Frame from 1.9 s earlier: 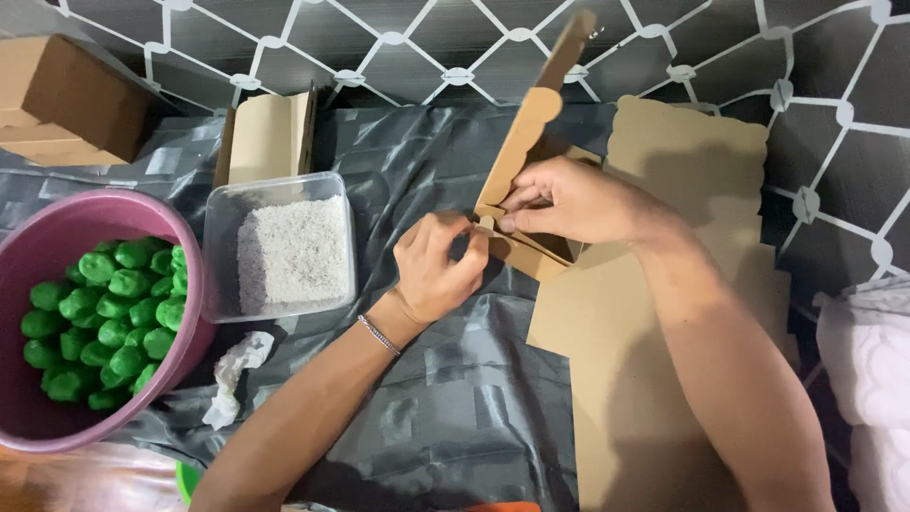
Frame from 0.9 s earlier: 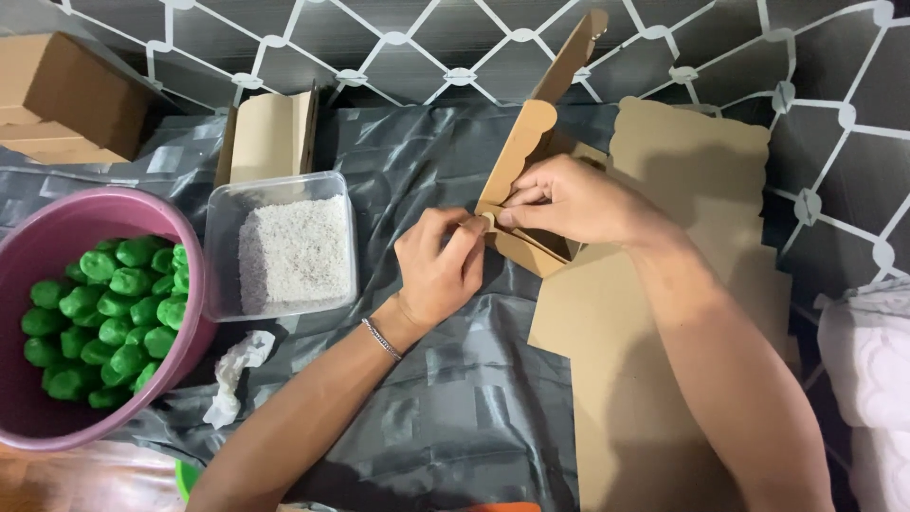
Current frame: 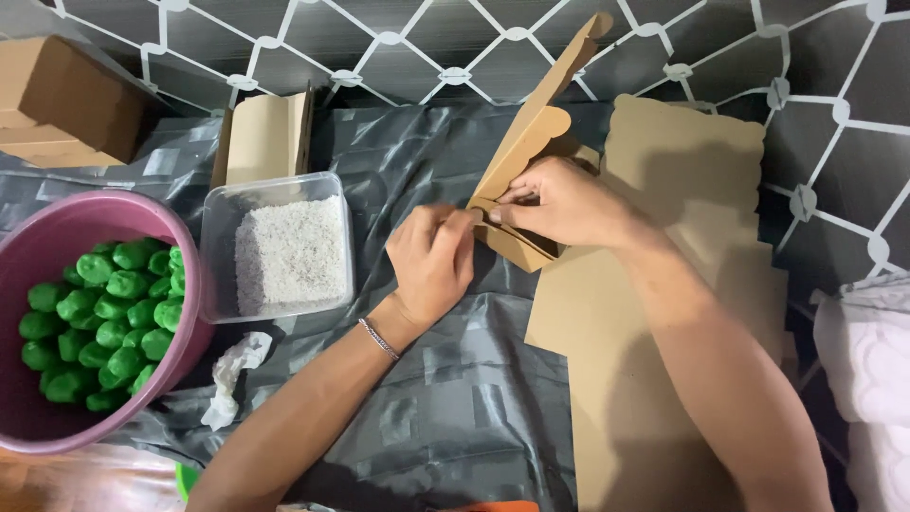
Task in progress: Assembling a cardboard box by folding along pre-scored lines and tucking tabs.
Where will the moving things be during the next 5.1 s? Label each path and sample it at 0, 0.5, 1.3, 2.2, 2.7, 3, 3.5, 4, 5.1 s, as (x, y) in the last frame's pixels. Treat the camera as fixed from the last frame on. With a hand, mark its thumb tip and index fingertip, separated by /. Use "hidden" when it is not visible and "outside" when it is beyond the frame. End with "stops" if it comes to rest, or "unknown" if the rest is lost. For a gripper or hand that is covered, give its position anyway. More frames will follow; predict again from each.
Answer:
right hand: (495, 213)/(493, 221) (499, 218)/(493, 224) (498, 219)/(490, 222) (496, 208)/(476, 208) (494, 208)/(480, 199) (491, 208)/(479, 195) (500, 206)/(495, 207) (487, 201)/(481, 205) (492, 196)/(484, 208)

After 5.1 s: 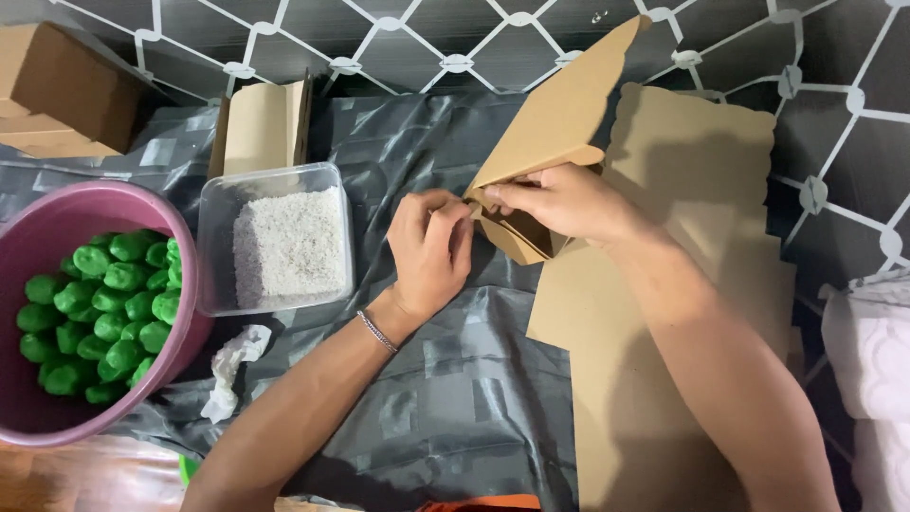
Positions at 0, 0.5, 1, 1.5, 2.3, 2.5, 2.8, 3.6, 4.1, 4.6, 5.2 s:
left hand: (465, 212)/(467, 213) (473, 223)/(478, 225) (470, 203)/(478, 217) (477, 200)/(480, 198) (478, 208)/(478, 214) (478, 206)/(480, 213) (477, 206)/(479, 212) (461, 208)/(488, 215) (480, 216)/(497, 193) (484, 209)/(490, 200) (477, 205)/(481, 201)
right hand: (493, 187)/(485, 199) (490, 197)/(493, 213) (490, 188)/(494, 209) (487, 182)/(483, 185) (490, 193)/(489, 191) (492, 195)/(488, 193) (483, 197)/(485, 203) (505, 195)/(500, 205) (506, 201)/(505, 204) (507, 208)/(505, 215) (499, 215)/(528, 229)

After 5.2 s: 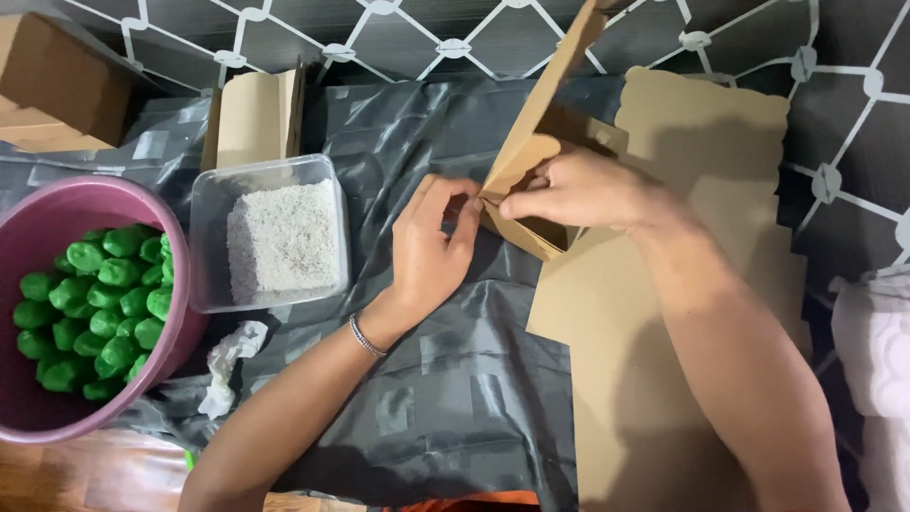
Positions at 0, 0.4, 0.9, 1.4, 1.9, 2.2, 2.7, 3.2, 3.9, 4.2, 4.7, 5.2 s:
brown cardboard box with scalloped lid: (549, 154) (549, 155) (542, 161) (523, 135) (538, 154) (537, 150) (501, 155) (519, 145) (551, 145) stops
left hand: (473, 198)/(477, 195) (468, 199)/(472, 194) (485, 207)/(453, 158) (471, 177)/(456, 145) (469, 160)/(502, 65) (490, 146)/(499, 129) (475, 113)/(484, 125) (492, 129)/(489, 77) (537, 126)/(534, 58) (536, 132)/(551, 34) (527, 107)/(497, 83) (526, 96)/(525, 78)
right hand: (495, 209)/(526, 223) (497, 219)/(529, 239) (594, 128)/(574, 131) (502, 161)/(488, 158) (523, 134)/(514, 137) (527, 145)/(512, 144) (516, 129)/(511, 121) (545, 94)/(542, 65) (578, 75)/(577, 61) (580, 64)/(580, 52) (558, 95)/(551, 85) (580, 67)/(564, 75)

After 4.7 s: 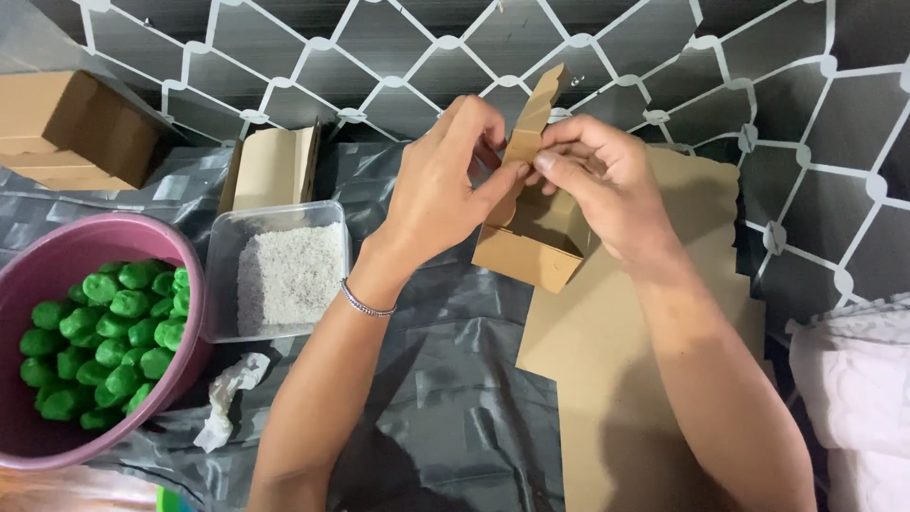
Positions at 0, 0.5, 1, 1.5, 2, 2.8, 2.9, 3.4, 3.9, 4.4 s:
left hand: (515, 167)/(490, 148) (514, 158)/(513, 145) (518, 145)/(515, 140) (525, 156)/(520, 150) (522, 155)/(519, 155) (519, 153)/(521, 150) (518, 152)/(520, 150) (516, 151)/(520, 148) (516, 149)/(526, 150) (526, 158)/(531, 145)
right hand: (540, 159)/(535, 150) (558, 138)/(544, 143) (544, 151)/(549, 144) (539, 159)/(545, 149) (548, 157)/(549, 148) (542, 157)/(545, 159) (538, 159)/(543, 159) (535, 154)/(541, 150) (544, 152)/(541, 149) (545, 144)/(540, 136)

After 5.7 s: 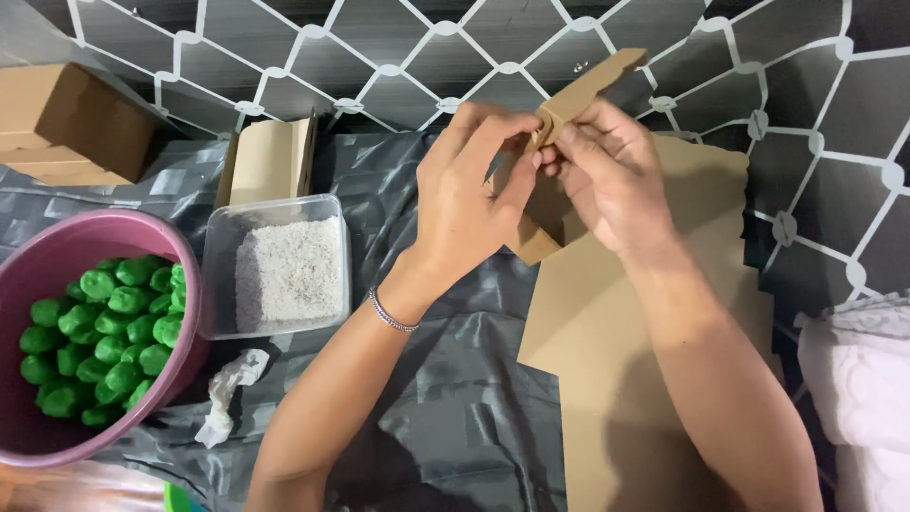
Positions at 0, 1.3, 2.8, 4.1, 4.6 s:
brown cardboard box with scalloped lid: (543, 174) (550, 182) (545, 186) (501, 156) (502, 157)
left hand: (534, 148)/(538, 123) (555, 166)/(550, 139) (542, 147)/(542, 113) (427, 124)/(457, 85) (418, 138)/(467, 102)
right hand: (561, 133)/(559, 135) (559, 148)/(553, 137) (571, 146)/(564, 146) (611, 110)/(613, 45) (546, 146)/(519, 101)

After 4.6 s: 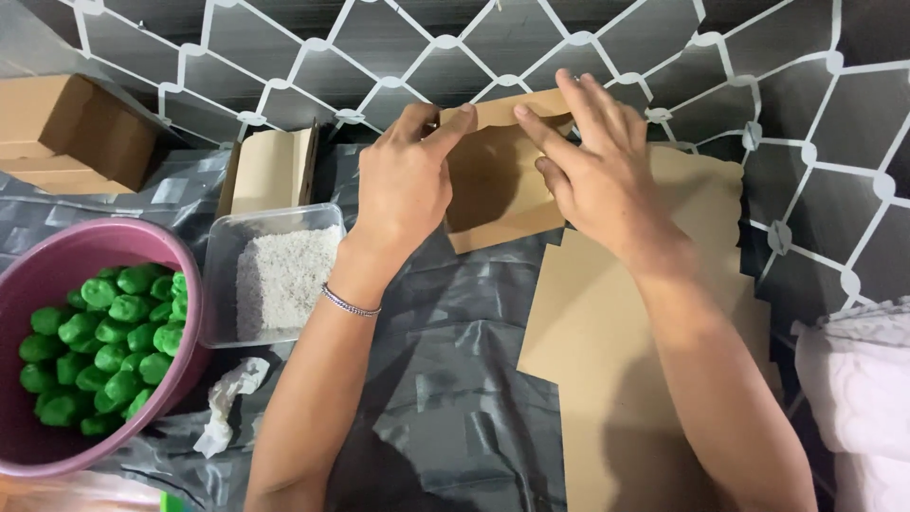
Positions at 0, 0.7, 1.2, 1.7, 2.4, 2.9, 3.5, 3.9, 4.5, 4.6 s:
brown cardboard box with scalloped lid: (503, 168) (496, 174) (491, 171) (478, 181) (467, 182) (465, 182) (470, 184) (475, 182) stops
left hand: (420, 149)/(469, 114) (437, 134)/(449, 123) (425, 118)/(426, 117) (557, 172)/(523, 147) (500, 152)/(514, 148) (502, 142)/(510, 131) (513, 144)/(516, 142) (527, 151)/(527, 144) (528, 154)/(521, 147) (529, 158)/(522, 151)
right hand: (546, 157)/(520, 114) (563, 140)/(557, 102) (550, 153)/(560, 93) (525, 163)/(549, 115) (532, 167)/(536, 137) (538, 145)/(536, 140) (557, 137)/(558, 130) (543, 141)/(549, 133) stops

